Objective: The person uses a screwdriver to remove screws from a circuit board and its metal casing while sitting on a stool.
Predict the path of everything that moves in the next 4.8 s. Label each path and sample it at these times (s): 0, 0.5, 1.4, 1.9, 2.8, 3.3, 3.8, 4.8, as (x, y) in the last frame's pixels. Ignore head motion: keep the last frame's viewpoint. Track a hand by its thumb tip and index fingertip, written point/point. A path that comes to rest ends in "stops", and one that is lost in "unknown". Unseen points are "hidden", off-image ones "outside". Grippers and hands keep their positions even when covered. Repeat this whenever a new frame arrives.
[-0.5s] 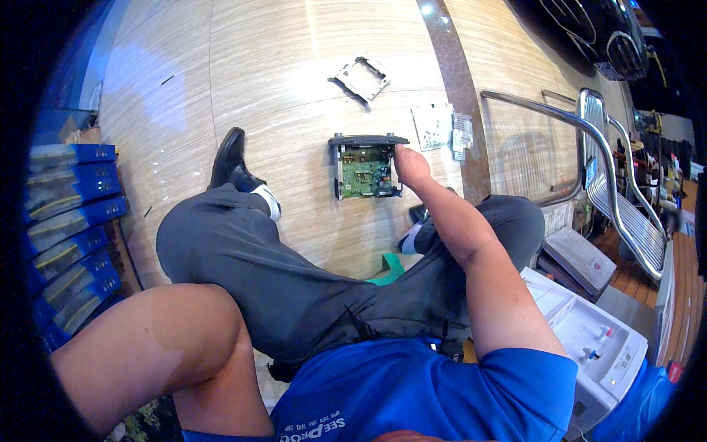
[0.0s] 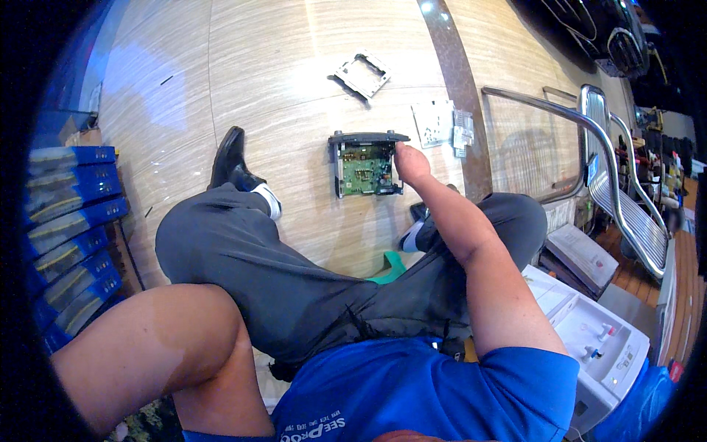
open car stereo casing with green circuit board: (367, 165) (371, 182) stops

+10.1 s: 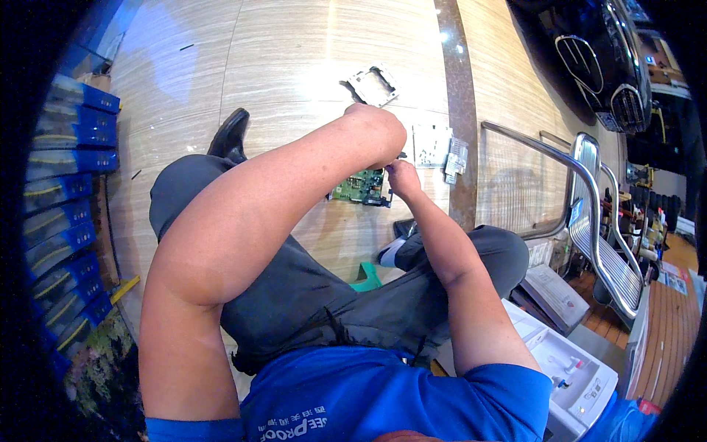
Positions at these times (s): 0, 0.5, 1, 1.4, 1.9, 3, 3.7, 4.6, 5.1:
green-handled screwdriver: hidden hidden hidden hidden hidden hidden hidden (394, 171) (414, 177)
left hand: (380, 162)/(373, 150) (381, 160)/(374, 148) (367, 162)/(377, 151) (381, 161)/(373, 149) (379, 161)/(373, 149) (378, 162)/(372, 149) (368, 162)/(379, 150) (353, 156)/(361, 144) (355, 169)/(366, 149)
right hand: (386, 165)/(387, 166) (392, 168)/(391, 166) (390, 165)/(392, 166) (389, 167)/(388, 166) (390, 166)/(393, 167) (395, 170)/(392, 165) (395, 169)/(392, 164) (397, 173)/(399, 168) (423, 179)/(418, 175)

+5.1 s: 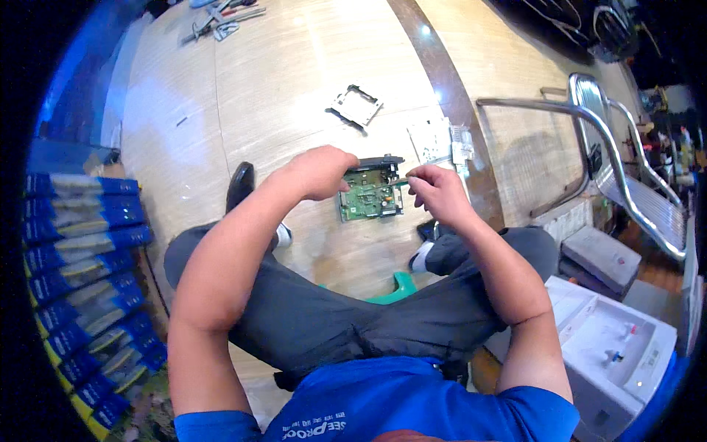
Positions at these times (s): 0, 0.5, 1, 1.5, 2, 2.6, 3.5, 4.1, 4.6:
green-handled screwdriver: (402, 181) (379, 169) (372, 171) (372, 172) (373, 169) (372, 171) (380, 166) (396, 167) (382, 152)
left hand: (343, 191)/(351, 168) (336, 192)/(348, 165) (338, 185)/(342, 170) (336, 186)/(338, 174) (339, 181)/(338, 176) (340, 184)/(340, 174) (343, 177)/(338, 172) (355, 171)/(350, 166) (370, 154)/(374, 150)
right hand: (410, 180)/(407, 178) (398, 168)/(393, 166) (396, 170)/(391, 166) (396, 169)/(389, 169) (396, 166)/(389, 166) (395, 169)/(389, 168) (402, 165)/(397, 162) (407, 151)/(396, 153) (388, 146)/(380, 144)

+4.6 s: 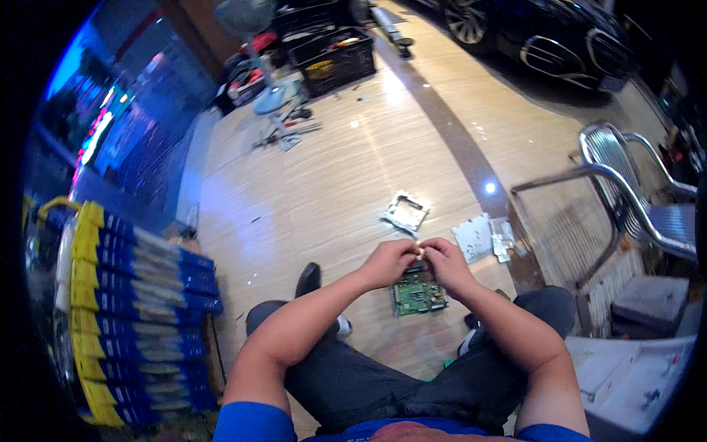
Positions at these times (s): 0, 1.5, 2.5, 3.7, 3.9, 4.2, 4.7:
green-handled screwdriver: (421, 254) (446, 209) hidden hidden hidden hidden (495, 267)
left hand: (412, 256)/(416, 253) (438, 186)/(439, 186) (428, 208)/(429, 206) (400, 269)/(393, 261) (397, 273)/(391, 265) (396, 280)/(391, 271) (397, 280)/(393, 271)
right hand: (425, 249)/(419, 248) (443, 189)/(437, 189) (440, 204)/(442, 204) (484, 254)/(486, 255) (486, 252)/(487, 253) (486, 251)/(487, 252) (490, 248)/(487, 245)

